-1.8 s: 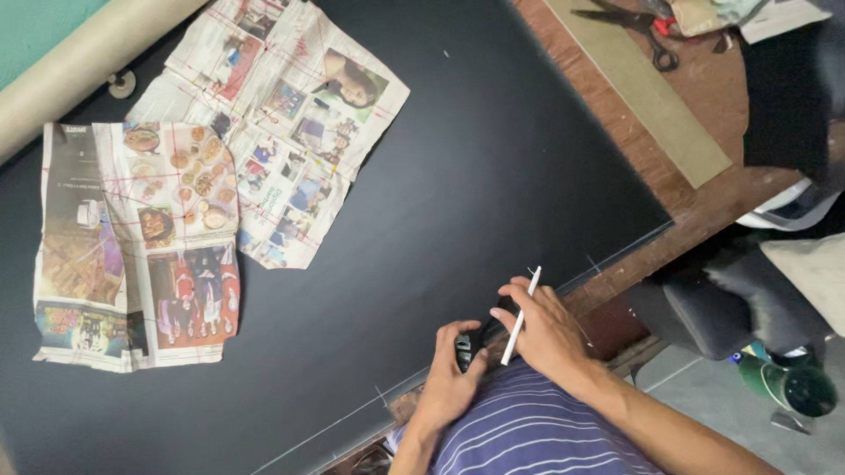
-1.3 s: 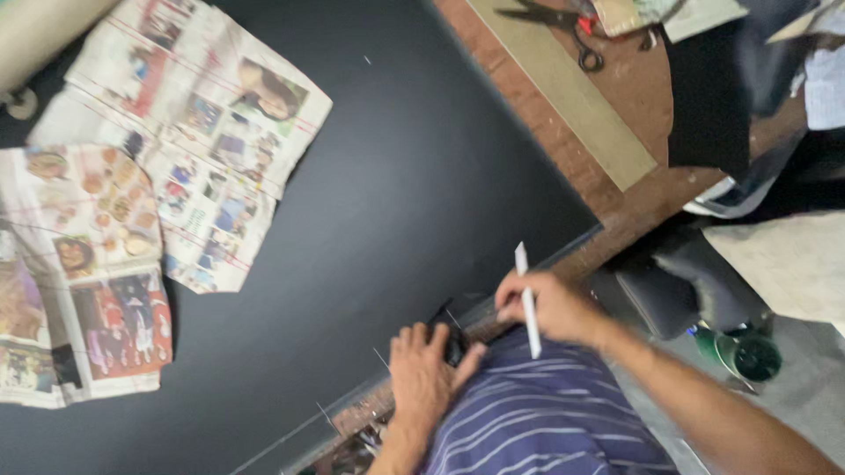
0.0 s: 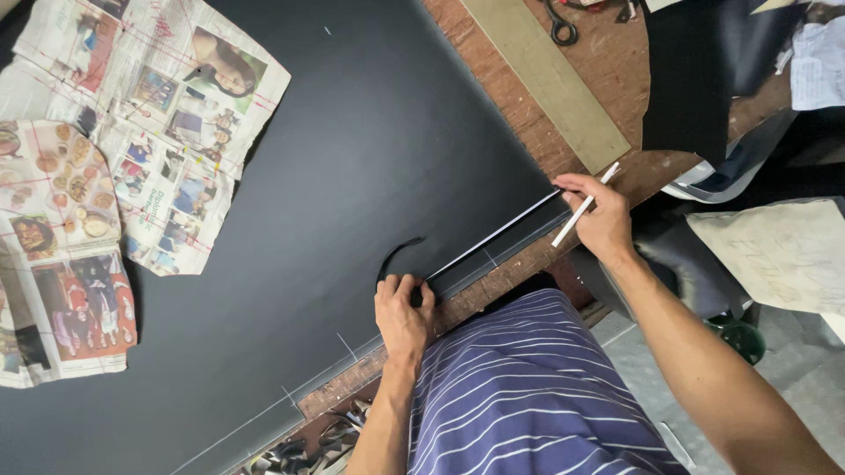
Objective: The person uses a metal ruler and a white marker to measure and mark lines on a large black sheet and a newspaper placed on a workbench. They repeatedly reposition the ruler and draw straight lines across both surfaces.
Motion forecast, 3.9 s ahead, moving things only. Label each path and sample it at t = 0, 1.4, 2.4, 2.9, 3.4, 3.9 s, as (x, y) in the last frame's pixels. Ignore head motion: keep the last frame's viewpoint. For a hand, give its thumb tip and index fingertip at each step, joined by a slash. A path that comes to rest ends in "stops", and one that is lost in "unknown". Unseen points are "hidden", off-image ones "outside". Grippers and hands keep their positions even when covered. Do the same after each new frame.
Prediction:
black tape measure: (415, 296) (414, 293) (394, 303) (355, 340) (349, 337) (351, 331)
white marker pen: (585, 206) (532, 257) (551, 249) (535, 235) (534, 238) (532, 268)
left hand: (424, 285)/(418, 284) (425, 286)/(419, 282) (406, 293)/(400, 292) (364, 328)/(357, 325) stops
right hand: (565, 196)/(560, 178) (496, 255)/(493, 248) (510, 249)/(510, 242) (504, 216)/(493, 209) (502, 220)/(493, 213) (504, 240)/(494, 224)

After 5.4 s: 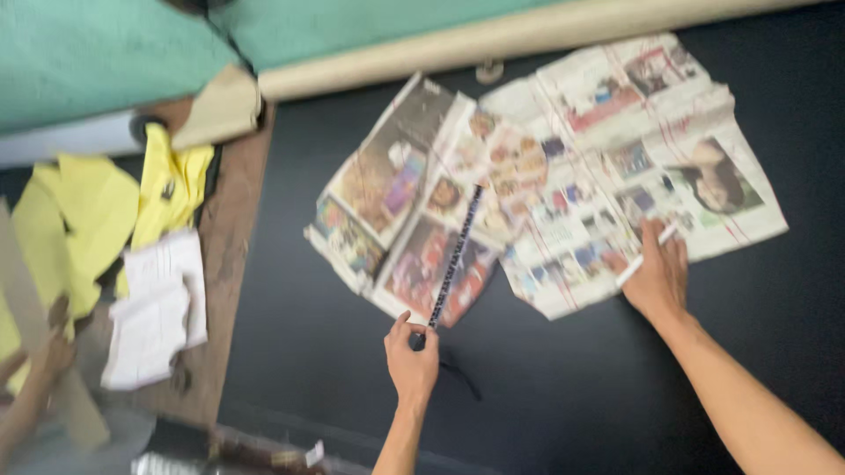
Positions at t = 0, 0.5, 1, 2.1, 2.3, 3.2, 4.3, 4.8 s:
black tape measure: (417, 340) (398, 240) (261, 283) (481, 242) (600, 231) (701, 219) (676, 223) (678, 229)
white marker pen: (644, 256) (622, 293) (576, 258) outside outside outside outside outside
large newspaper pattern with woman's portrait: (627, 172) (596, 192) (556, 198) (557, 184) stops
small newspaper pattern with food pictures: (422, 205) (420, 208) (307, 200) (496, 155) stops
left hand: (430, 337)/(425, 339) (406, 231)/(400, 233) (272, 267)/(269, 271) (491, 233)/(484, 227) (609, 226)/(606, 220) (696, 228)/(689, 223) (691, 231)/(682, 225) (694, 237)/(687, 232)
right hand: (609, 261)/(645, 222) (587, 295)/(612, 259) (553, 260)/(565, 228) (835, 355)/outside outside outside outside (811, 253)/(802, 242)

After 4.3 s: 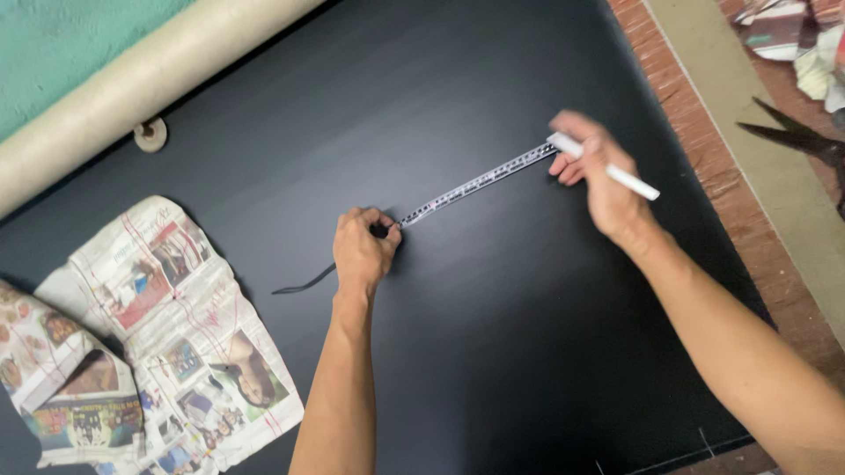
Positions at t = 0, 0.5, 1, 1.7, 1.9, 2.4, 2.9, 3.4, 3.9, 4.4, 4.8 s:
black tape measure: (379, 231) (384, 235) (383, 238) (379, 242) (381, 247) (325, 251) (276, 252) (282, 246) (281, 246) (291, 246) (327, 239)
white marker pen: (605, 166) (520, 223) (521, 225) (515, 224) (518, 230) (550, 231) (479, 168) (478, 153) (484, 162) (491, 157) (453, 231)
left hand: (398, 230)/(388, 228) (403, 235)/(394, 233) (401, 239)/(394, 237) (399, 244)/(390, 242) (397, 247)/(389, 244) (341, 250)/(336, 246) (303, 246)/(293, 249) (307, 243)/(296, 245) (307, 246)/(297, 249) (311, 246)/(300, 247) (343, 241)/(332, 240)
right hand: (581, 142)/(556, 129) (485, 221)/(477, 209) (486, 222)/(480, 213) (484, 227)/(480, 219) (482, 228)/(476, 220) (517, 225)/(507, 215) (448, 161)/(445, 145) (455, 155)/(445, 146) (455, 154)/(446, 144) (463, 148)/(458, 133) (417, 226)/(412, 212)

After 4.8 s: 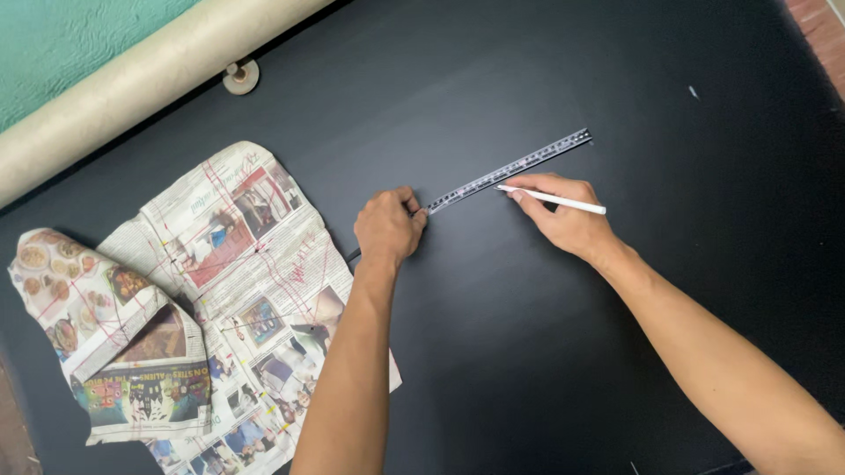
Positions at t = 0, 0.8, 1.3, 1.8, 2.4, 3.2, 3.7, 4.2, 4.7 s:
black tape measure: (407, 211) (414, 204) (414, 203) (314, 261) (317, 253) (324, 246) (333, 246) stops
white marker pen: (553, 199) (560, 192) (554, 183) (603, 230) (591, 226) (550, 187) (564, 178) (461, 236) (461, 227)
left hand: (423, 214)/(411, 212) (431, 210)/(420, 206) (432, 208)/(420, 207) (338, 258)/(328, 260) (338, 252)/(326, 254) (346, 247)/(333, 247) (353, 246)/(340, 245) stops
right hand: (515, 194)/(508, 181) (521, 192)/(514, 183) (517, 186)/(509, 179) (557, 223)/(549, 210) (552, 211)/(545, 197) (521, 168)/(507, 160) (539, 156)/(525, 139) (429, 234)/(424, 223) (430, 231)/(426, 224)

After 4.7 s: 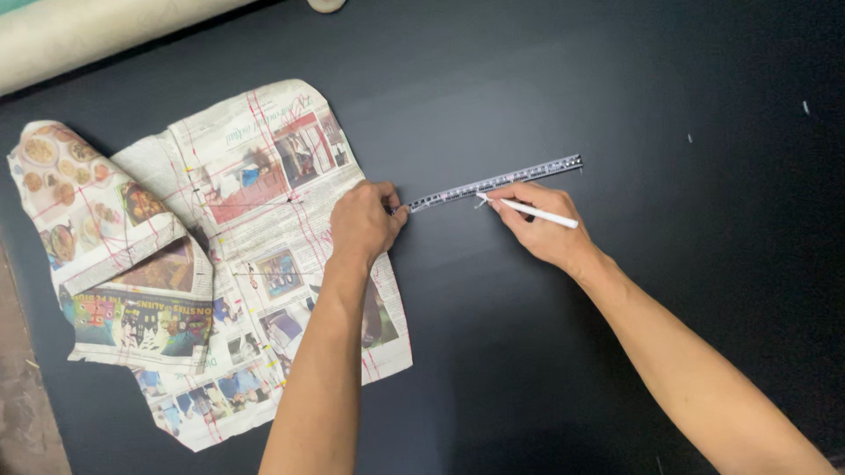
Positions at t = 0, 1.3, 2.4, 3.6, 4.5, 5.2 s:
black tape measure: (387, 207) (405, 230) outside outside outside (319, 458)
white marker pen: (529, 210) (658, 295) outside outside outside outside
left hand: (404, 213)/(391, 210) (423, 233)/(413, 233) outside outside outside (335, 443)/(325, 451)
right hand: (496, 209)/(490, 200) (624, 277)/(615, 262) outside/(668, 466) outside outside outside/(563, 470)

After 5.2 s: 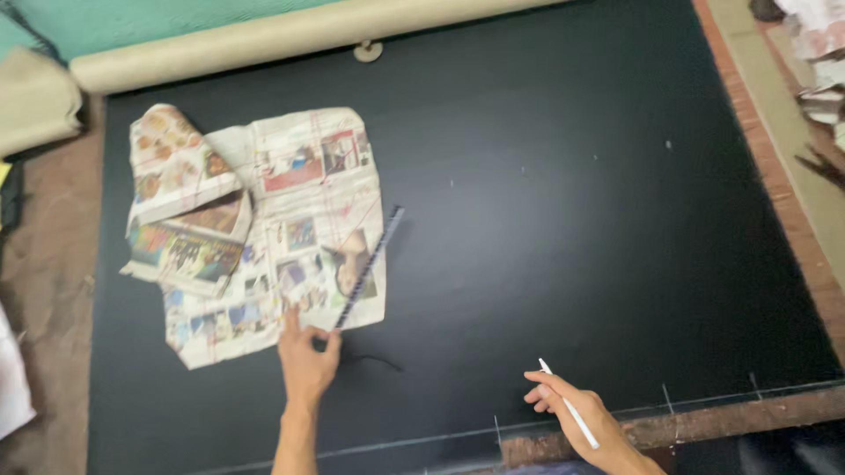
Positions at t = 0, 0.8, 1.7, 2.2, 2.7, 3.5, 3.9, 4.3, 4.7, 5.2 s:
black tape measure: (319, 343) (478, 268) (491, 238) (512, 211) (499, 218) (393, 235) (399, 241) (371, 255) (355, 278) (315, 297)
white marker pen: (569, 404) (575, 322) (568, 230) (574, 200) (568, 200) (583, 194) (582, 191) (614, 159) (469, 240) (559, 223)
large newspaper pattern with woman's portrait: (280, 235) (485, 217) (528, 216) (498, 224) (501, 223) (511, 219) (509, 220) (504, 222) (504, 222) (497, 223)
left hand: (335, 333)/(325, 339) (496, 257)/(488, 261) (502, 231)/(489, 236) (521, 211)/(514, 204) (508, 220)/(503, 212) (407, 238)/(407, 209) (408, 236)/(406, 234) (385, 255)/(384, 248) (367, 273)/(367, 269) (329, 291)/(325, 289)
right hand: (545, 388)/(530, 374) (550, 306)/(552, 277) (552, 225)/(547, 198) (558, 195)/(555, 176) (556, 198)/(555, 179) (569, 191)/(572, 174) (568, 191)/(570, 174) (591, 172)/(591, 159) (460, 242)/(456, 235) (541, 222)/(535, 212)

